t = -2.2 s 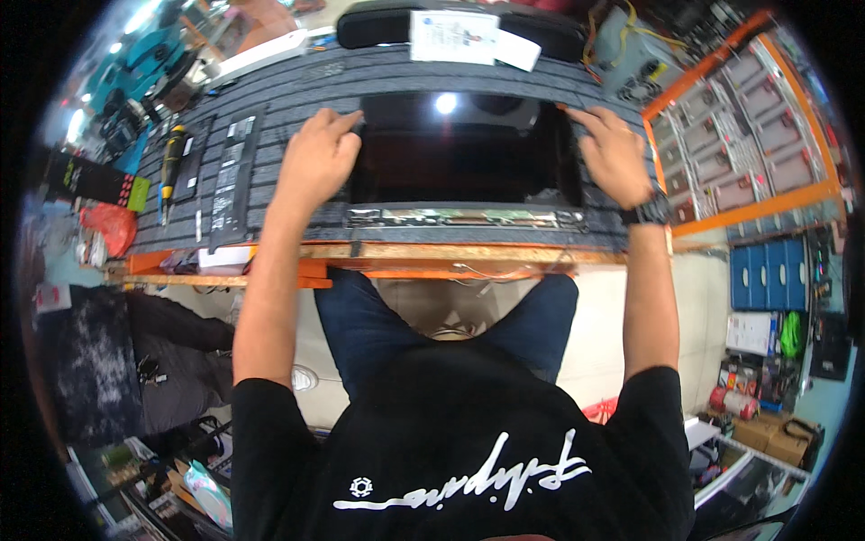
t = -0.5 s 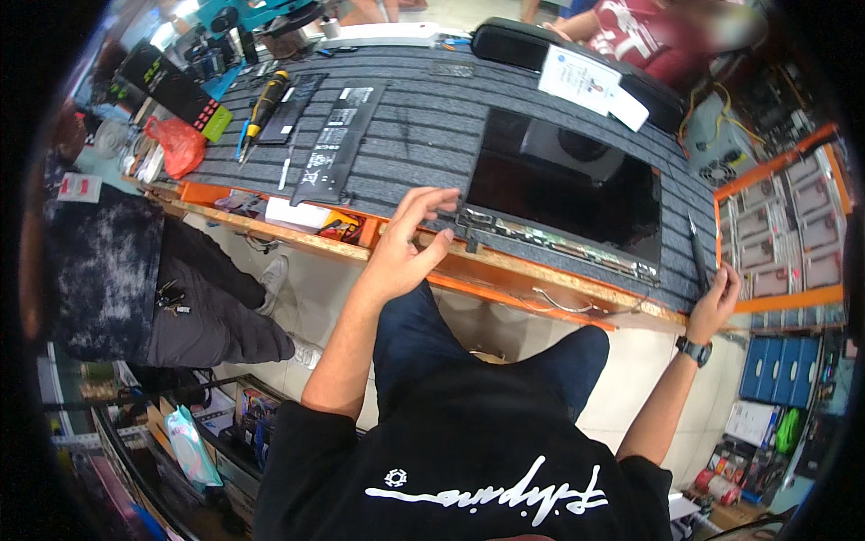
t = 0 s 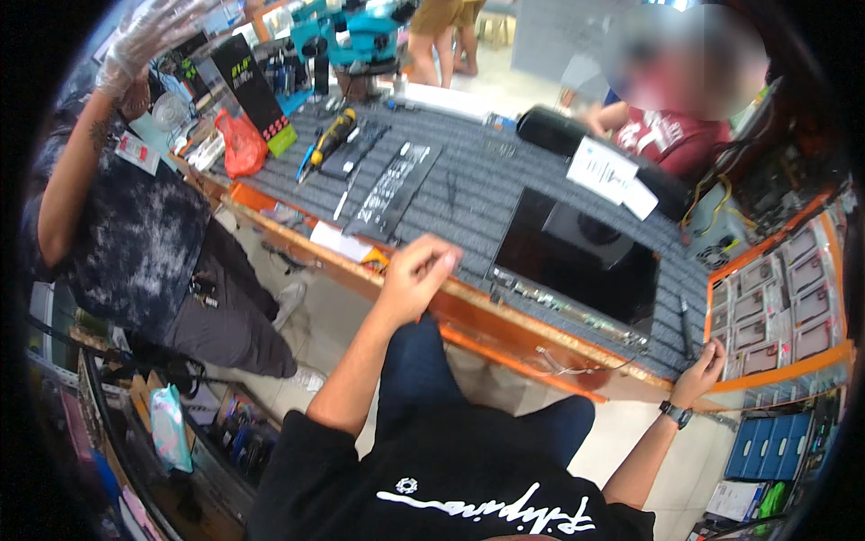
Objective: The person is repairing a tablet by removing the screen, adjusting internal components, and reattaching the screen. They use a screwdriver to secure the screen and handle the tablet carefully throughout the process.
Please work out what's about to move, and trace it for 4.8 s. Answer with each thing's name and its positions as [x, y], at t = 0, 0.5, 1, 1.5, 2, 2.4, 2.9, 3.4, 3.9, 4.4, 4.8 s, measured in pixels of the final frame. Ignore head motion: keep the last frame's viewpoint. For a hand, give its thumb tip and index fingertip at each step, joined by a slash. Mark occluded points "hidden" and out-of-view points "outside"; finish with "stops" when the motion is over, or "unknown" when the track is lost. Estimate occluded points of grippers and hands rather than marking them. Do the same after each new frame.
left hand: [448, 258]/[453, 259] [428, 360]/[435, 368] [441, 356]/[462, 363] [436, 351]/[462, 361] [393, 423]/[417, 414] [301, 507]/[303, 504] [180, 528]/[177, 540] [187, 527]/outside outside outside outside
right hand: [713, 346]/[712, 339] [782, 264]/[782, 242] [675, 160]/[625, 73] [595, 351]/[563, 335] [467, 485]/[422, 461] [477, 471]/[437, 446] [458, 441]/[414, 408] [436, 455]/[385, 426] [431, 468]/[384, 438] [421, 486]/[371, 454] [427, 493]/[377, 461]

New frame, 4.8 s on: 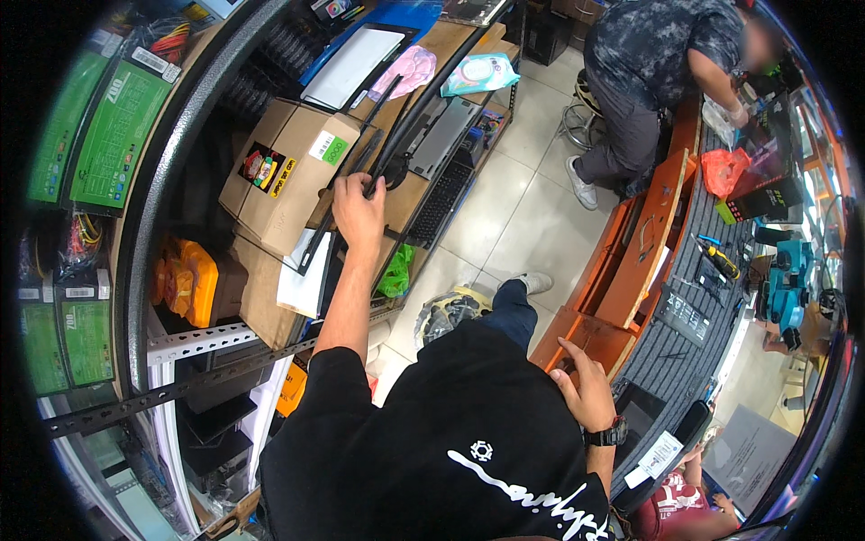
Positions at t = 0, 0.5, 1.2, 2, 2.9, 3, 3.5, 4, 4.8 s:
thin dark metal strip: [357, 164] [360, 160] [368, 156] [752, 422] [623, 429] [621, 428] [615, 427] [615, 419] [619, 416]
round stool with worn seat: [453, 310] [453, 310] [453, 310] [453, 310] [462, 352] [451, 344] [508, 360] stops
left hand: [383, 180]/[368, 180] [376, 174]/[367, 172] [352, 171]/[346, 165] [664, 333]/[691, 352] [469, 339]/[488, 342] [459, 328]/[473, 331] [534, 372]/[537, 379] [623, 416]/[624, 412] [613, 409]/[613, 409]
right hand: [553, 373]/[564, 343] [553, 375]/[565, 343] [569, 357]/[579, 323] [656, 379]/[648, 354] [595, 444]/[603, 444] [593, 443]/[602, 443] [595, 442]/[603, 443] [600, 436]/[606, 437] [591, 432]/[601, 432]

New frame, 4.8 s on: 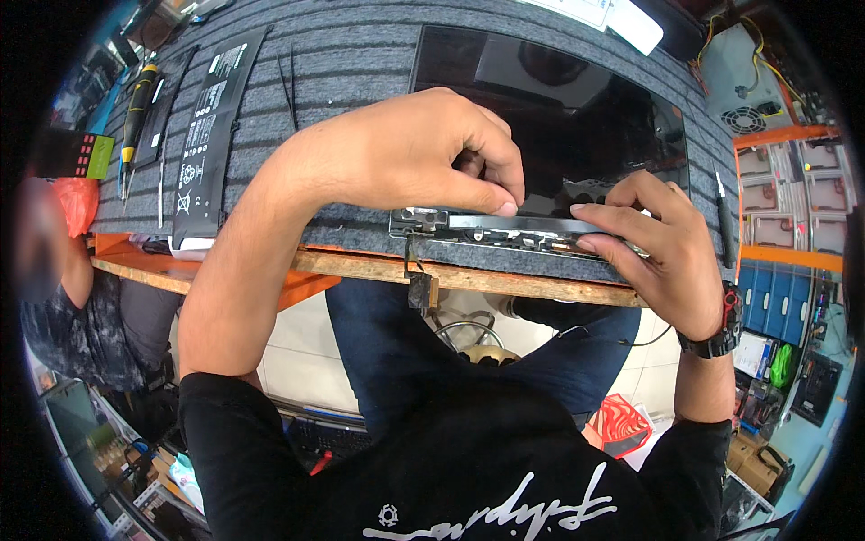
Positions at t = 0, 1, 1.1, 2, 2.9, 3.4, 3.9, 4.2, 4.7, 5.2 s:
thin dark metal strip: [530, 225] [545, 232] [544, 233] [573, 244] [562, 248] [548, 247] stops
left hand: [509, 211]/[510, 200] [521, 229]/[511, 212] [517, 229]/[507, 216] [494, 229]/[486, 217] [490, 235]/[492, 213] [428, 238]/[442, 173] [436, 228]/[458, 180] [436, 228]/[460, 183] [447, 219]/[463, 179] [445, 220]/[460, 175]
right hand: [596, 243]/[589, 211] [593, 249]/[587, 222] [589, 252]/[583, 222] [686, 277]/[668, 252] [671, 304]/[649, 260] [677, 305]/[656, 263] [676, 299]/[656, 258] [676, 299]/[655, 259] [676, 298]/[654, 257] [684, 298]/[656, 259]

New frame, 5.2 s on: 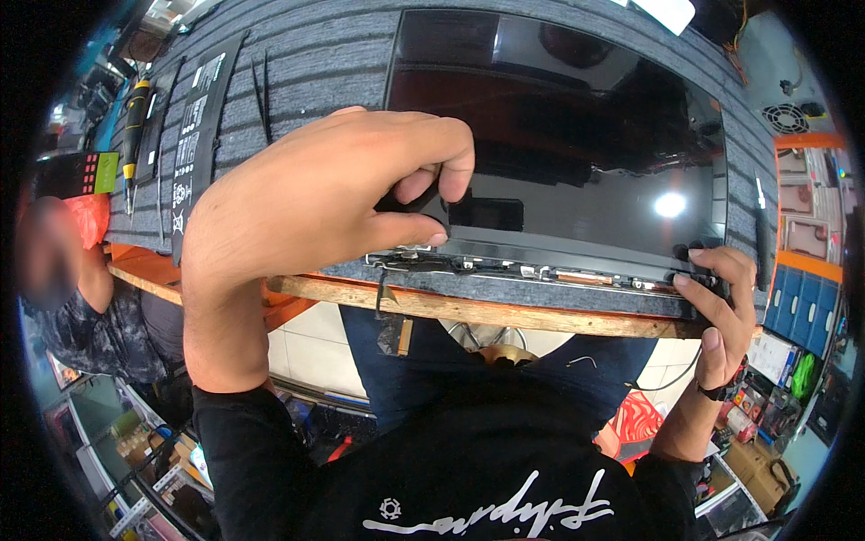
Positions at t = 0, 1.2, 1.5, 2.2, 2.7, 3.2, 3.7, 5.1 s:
dark gray-handled screwdriver: [762, 241] [762, 241] [762, 241] [762, 241] [762, 241] [762, 241] [762, 241] [811, 213]
left hand: [432, 241]/[445, 190] [428, 237]/[446, 187] [418, 240]/[438, 190] [390, 236]/[413, 188] [392, 239]/[415, 187] [391, 240]/[413, 185] [389, 239]/[412, 187] [376, 90]/[368, 58]
right hand: [709, 335]/[683, 280] [707, 337]/[680, 281] [707, 336]/[680, 281] [727, 344]/[687, 289] [731, 353]/[689, 291] [735, 358]/[692, 293] [731, 322]/[718, 274] [830, 228]/[819, 180]

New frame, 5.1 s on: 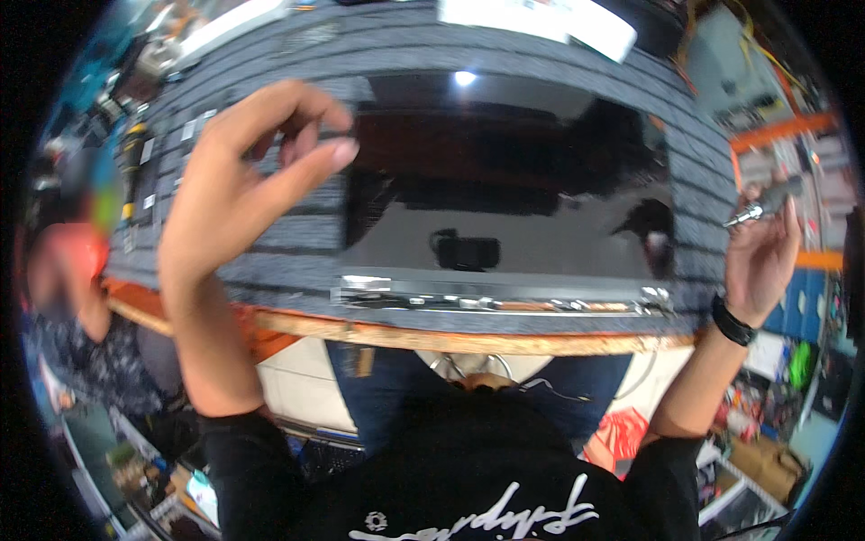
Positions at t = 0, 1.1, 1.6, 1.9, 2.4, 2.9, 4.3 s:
dark gray-handled screwdriver: [768, 202] [754, 194] [748, 186] [746, 187] [746, 186] [793, 255] [726, 403]
left hand: [320, 162]/[313, 133] [263, 62]/[256, 59] [258, 73]/[252, 70] [252, 72]/[247, 72] [258, 72]/[249, 68] [213, 220]/[213, 203] [551, 420]/[552, 397]
right hand: [793, 211]/[776, 165] [772, 206]/[758, 170] [767, 198]/[752, 161] [764, 194]/[749, 159] [764, 196]/[749, 159] [801, 286]/[806, 223] [730, 436]/[805, 355]

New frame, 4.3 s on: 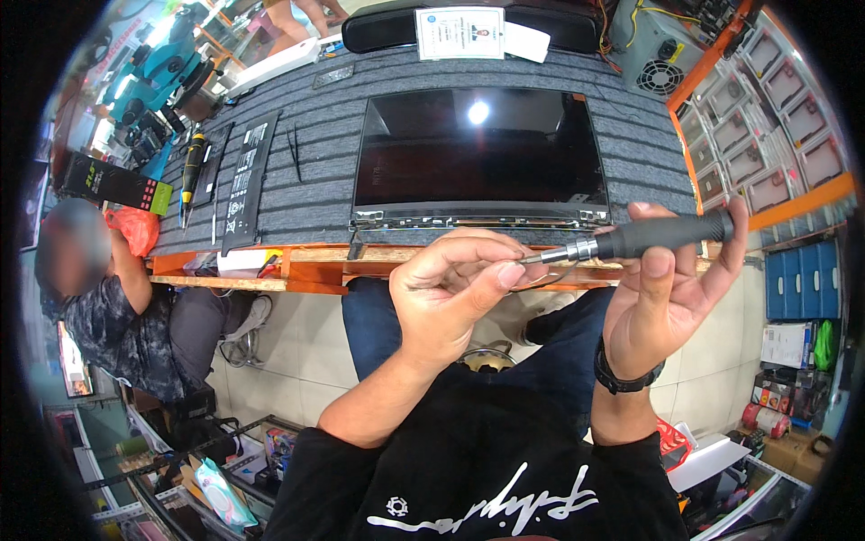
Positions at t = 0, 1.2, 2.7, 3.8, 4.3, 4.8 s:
dark gray-handled screwdriver: [642, 238] [658, 189] [568, 186] [554, 191] [567, 198] [568, 196]
tiny screw: [520, 261] [578, 211] hidden hidden hidden hidden
left hand: [491, 268]/[490, 253] [509, 270]/[521, 244] [351, 293]/[336, 225] [369, 284]/[348, 225] [388, 295]/[376, 216] [385, 300]/[383, 217]
right hand: [652, 255]/[733, 200] [652, 195]/[721, 148] [551, 211]/[631, 126] [545, 233]/[590, 134] [564, 219]/[617, 136] [564, 222]/[616, 140]

